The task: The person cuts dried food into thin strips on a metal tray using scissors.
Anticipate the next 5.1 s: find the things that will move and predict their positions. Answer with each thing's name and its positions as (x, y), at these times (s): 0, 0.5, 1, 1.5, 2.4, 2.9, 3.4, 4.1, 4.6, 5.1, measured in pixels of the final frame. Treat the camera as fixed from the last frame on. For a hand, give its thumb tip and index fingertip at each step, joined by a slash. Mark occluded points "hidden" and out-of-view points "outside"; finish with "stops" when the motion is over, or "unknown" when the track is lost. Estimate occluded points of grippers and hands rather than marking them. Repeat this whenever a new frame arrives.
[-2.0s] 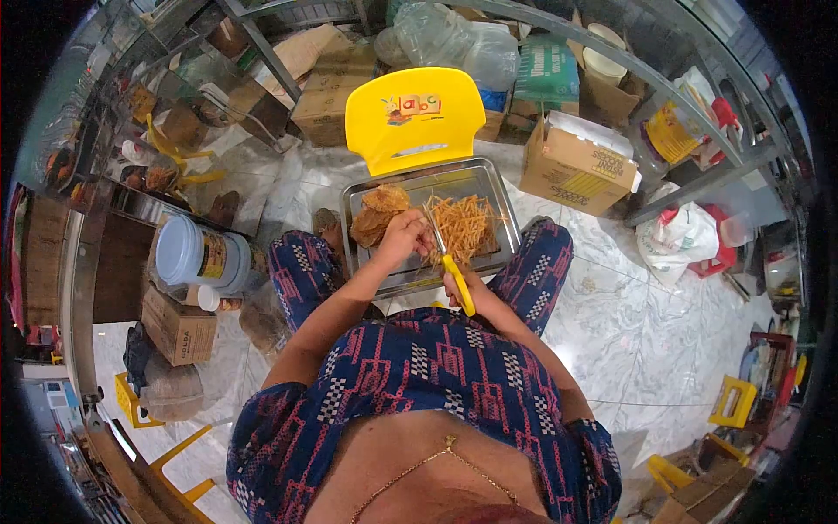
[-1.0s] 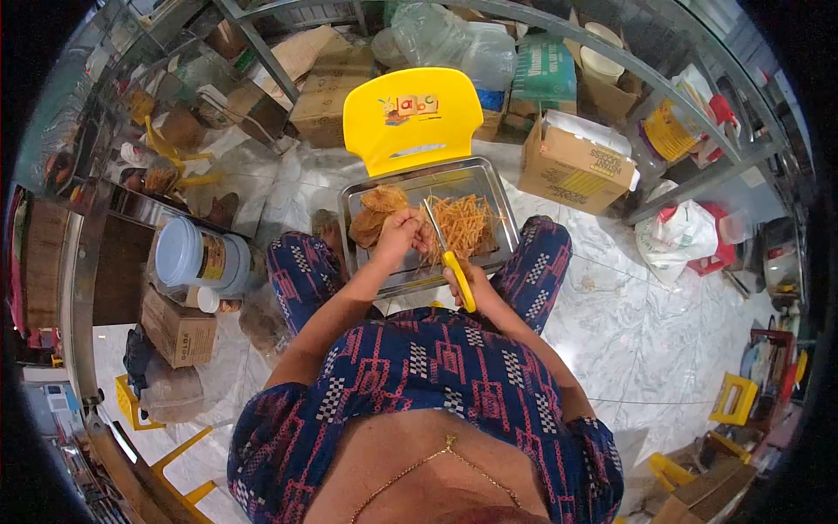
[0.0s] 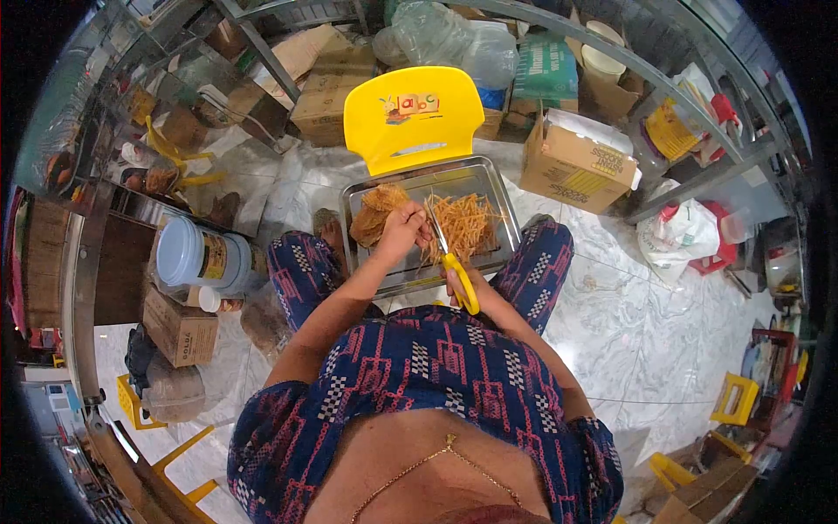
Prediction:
yellow-handled scissors: (448, 255) (449, 255) (453, 254) (448, 255) (449, 254) (451, 253) (487, 237) (542, 230) (541, 232) (557, 256)
left hand: (422, 212)/(426, 219) (423, 210)/(427, 216) (432, 218)/(434, 225) (419, 210)/(424, 216) (424, 211)/(427, 217) (433, 222)/(433, 228) (419, 231)/(422, 226) (416, 236)/(415, 212) (394, 252)/(397, 231) (398, 250)/(399, 232)
right hand: (448, 271)/(444, 278) (447, 273)/(447, 279) (449, 271)/(453, 280) (445, 272)/(448, 279) (449, 267)/(450, 275) (448, 268)/(452, 277) (511, 249)/(473, 262) (573, 239)/(527, 255) (566, 242)/(524, 254) (581, 270)/(540, 273)

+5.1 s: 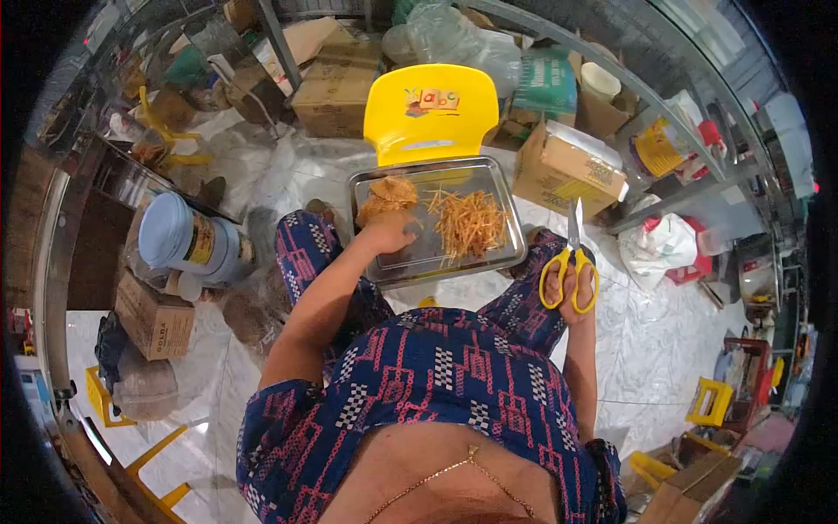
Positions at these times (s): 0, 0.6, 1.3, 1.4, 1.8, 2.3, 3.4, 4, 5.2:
yellow-handled scissors: (574, 250) (560, 271) (562, 266) (565, 269) (559, 270) (557, 267) (552, 265) (498, 258) (475, 262)
round dried food sheet: (393, 191) (393, 191) (412, 188) (409, 187) (413, 182) (413, 186) (421, 203) (442, 203) (451, 224)
left hand: (412, 239)/(412, 223) (406, 196)/(389, 179) (411, 196)/(404, 180) (419, 191)/(415, 177) (409, 173)/(407, 164) (404, 178)/(415, 180) (418, 190)/(427, 186) (434, 190)/(435, 184) (451, 217)/(453, 209)
right hand: (595, 263)/(557, 265) (575, 283)/(543, 290) (571, 275)/(544, 286) (573, 276)/(547, 287) (560, 275)/(538, 288) (560, 274)/(535, 286) (553, 274)/(535, 289) (486, 284)/(487, 271) (472, 278)/(468, 279)

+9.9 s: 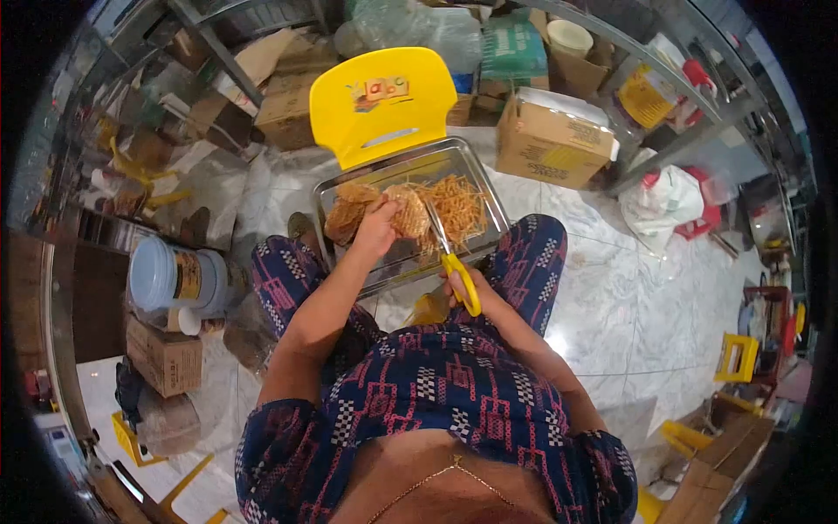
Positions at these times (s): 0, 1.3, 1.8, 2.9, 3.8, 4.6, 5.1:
round dried food sheet: (407, 212) (406, 214) (416, 227) (415, 223) (406, 214) (413, 226) (422, 234)
left hand: (399, 203)/(399, 195) (401, 204)/(402, 198) (413, 214)/(413, 213) (412, 213)/(414, 208) (401, 204)/(403, 199) (410, 210)/(412, 208) (419, 221)/(423, 218)

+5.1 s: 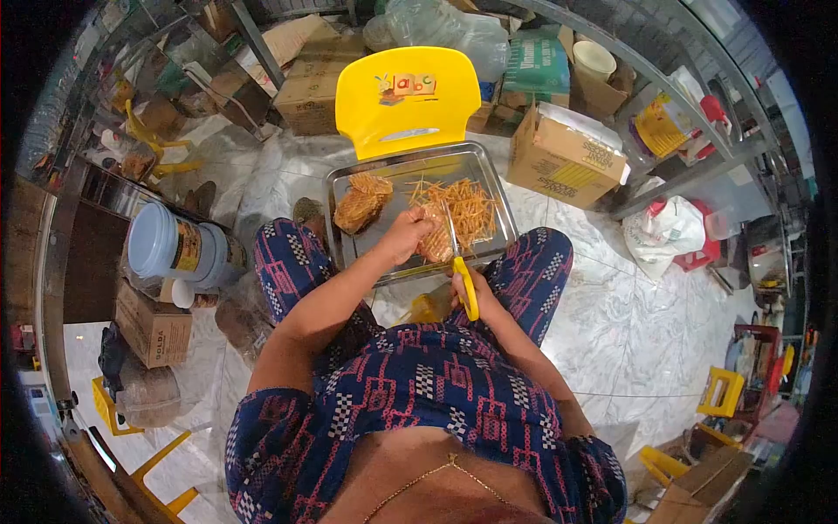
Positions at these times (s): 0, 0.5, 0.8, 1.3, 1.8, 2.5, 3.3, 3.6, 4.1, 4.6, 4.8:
round dried food sheet: (435, 233) (433, 228) (418, 208) (421, 213) (419, 212) (429, 226) (434, 232) (416, 207) stops
left hand: (434, 221)/(437, 218) (431, 215)/(433, 210) (414, 197)/(414, 193) (417, 199)/(418, 197) (416, 198)/(419, 195) (428, 211)/(428, 212) (433, 220)/(436, 217) (412, 196)/(415, 193) stops

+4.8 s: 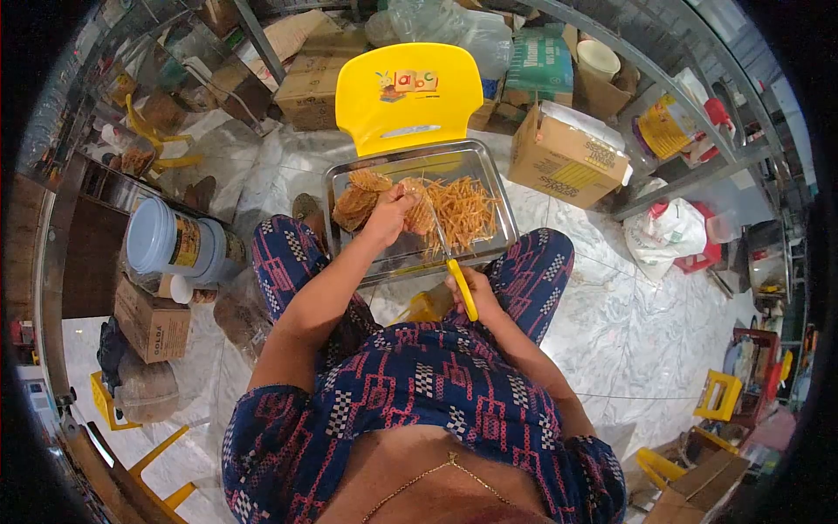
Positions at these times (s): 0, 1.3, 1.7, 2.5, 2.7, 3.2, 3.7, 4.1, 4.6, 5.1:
round dried food sheet: (418, 208) (431, 229) (433, 233) (414, 204) (415, 205) (417, 207) (418, 206) (424, 214) (424, 214) (431, 224)
left hand: (415, 195)/(418, 191) (434, 217)/(434, 217) (434, 224)/(437, 219) (412, 190)/(415, 189) (413, 192)/(416, 191) (416, 195)/(419, 190) (414, 192)/(415, 188) (423, 204)/(427, 200) (424, 202)/(428, 198) (432, 215)/(437, 209)

